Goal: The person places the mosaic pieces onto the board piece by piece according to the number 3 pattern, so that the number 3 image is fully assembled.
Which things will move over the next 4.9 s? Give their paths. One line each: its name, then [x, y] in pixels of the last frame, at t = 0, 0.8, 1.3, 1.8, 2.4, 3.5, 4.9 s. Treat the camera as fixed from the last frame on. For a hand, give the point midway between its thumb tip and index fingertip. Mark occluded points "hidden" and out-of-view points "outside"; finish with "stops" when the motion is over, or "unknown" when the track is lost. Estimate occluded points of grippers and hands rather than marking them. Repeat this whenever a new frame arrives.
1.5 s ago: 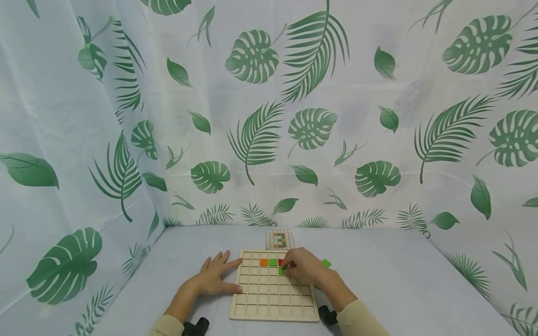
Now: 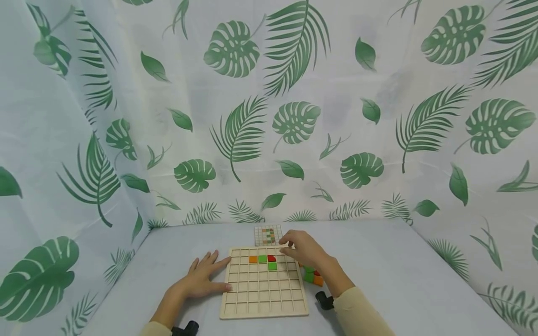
orange square tile: hidden [302, 263] [302, 263] [302, 263] [302, 263] [301, 263] [299, 252]
right hand: [288, 247] [293, 245] [305, 244] [311, 247] [313, 253] [308, 263] [303, 247]

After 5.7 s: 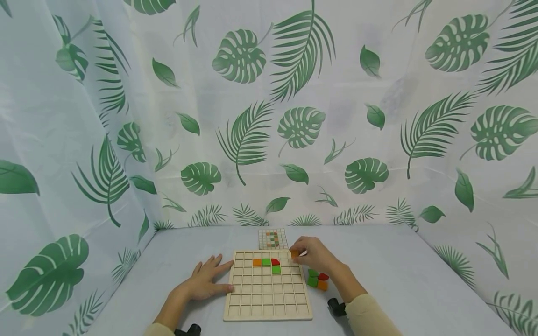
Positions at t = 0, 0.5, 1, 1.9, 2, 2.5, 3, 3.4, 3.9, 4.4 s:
orange square tile: [294, 254] [287, 259] [282, 268] [278, 279] stops
right hand: [299, 255] [293, 260] [289, 268] [287, 280] [287, 280] [285, 280] [285, 281] [285, 280] [285, 279] [295, 255]

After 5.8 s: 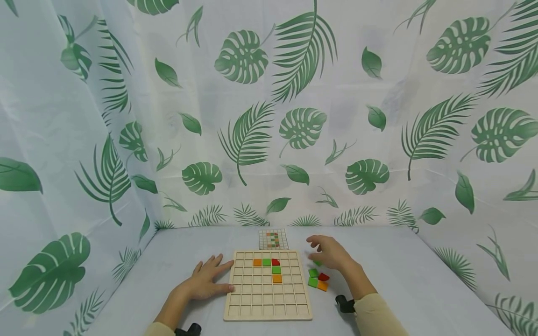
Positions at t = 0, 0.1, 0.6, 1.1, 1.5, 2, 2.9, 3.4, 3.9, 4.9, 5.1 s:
green square tile: [318, 262] [318, 262] [318, 262] [316, 260] [313, 261] [311, 257] [297, 251] [286, 255] [279, 259] [271, 277] [270, 277]
right hand: [316, 249] [317, 250] [323, 257] [324, 261] [321, 261] [315, 253] [303, 252] [294, 256] [287, 261] [280, 276] [279, 277]

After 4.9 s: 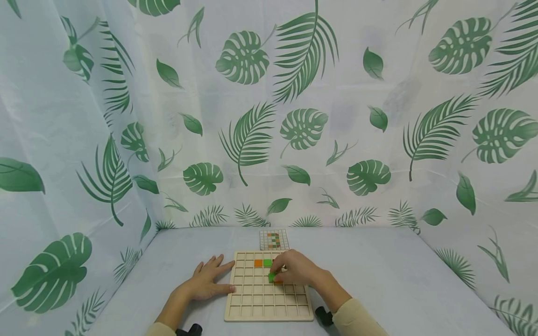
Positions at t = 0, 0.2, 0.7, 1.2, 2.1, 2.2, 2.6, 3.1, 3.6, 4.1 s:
right hand: [281, 277] [280, 278] [279, 280] [278, 280] [278, 280] [279, 280] [276, 282] [276, 281] [281, 265] [287, 260]

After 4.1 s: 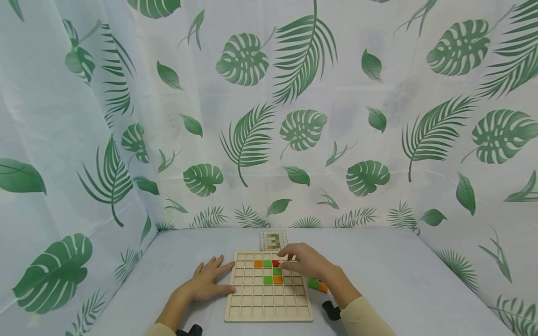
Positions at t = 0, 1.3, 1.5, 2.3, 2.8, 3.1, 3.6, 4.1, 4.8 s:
green square tile: hidden [314, 274] [314, 274] [314, 274] [314, 274] [312, 274] [310, 271] [306, 265] [295, 264]
right hand: [287, 261] [307, 257] [310, 259] [319, 270] [322, 274] [322, 274] [319, 271] [313, 264] [301, 261]

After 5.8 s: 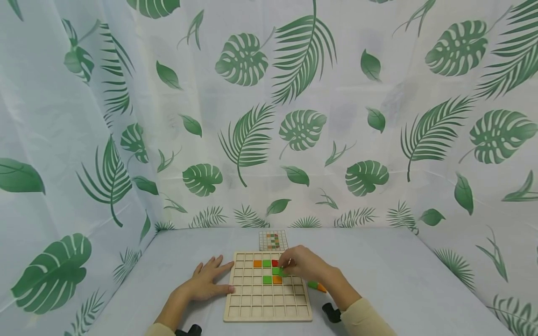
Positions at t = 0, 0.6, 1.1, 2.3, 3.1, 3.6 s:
green square tile: [282, 273] [279, 278] [277, 284] [277, 289] stops
right hand: [289, 271] [287, 276] [285, 281] [285, 289] [289, 281] [301, 269]

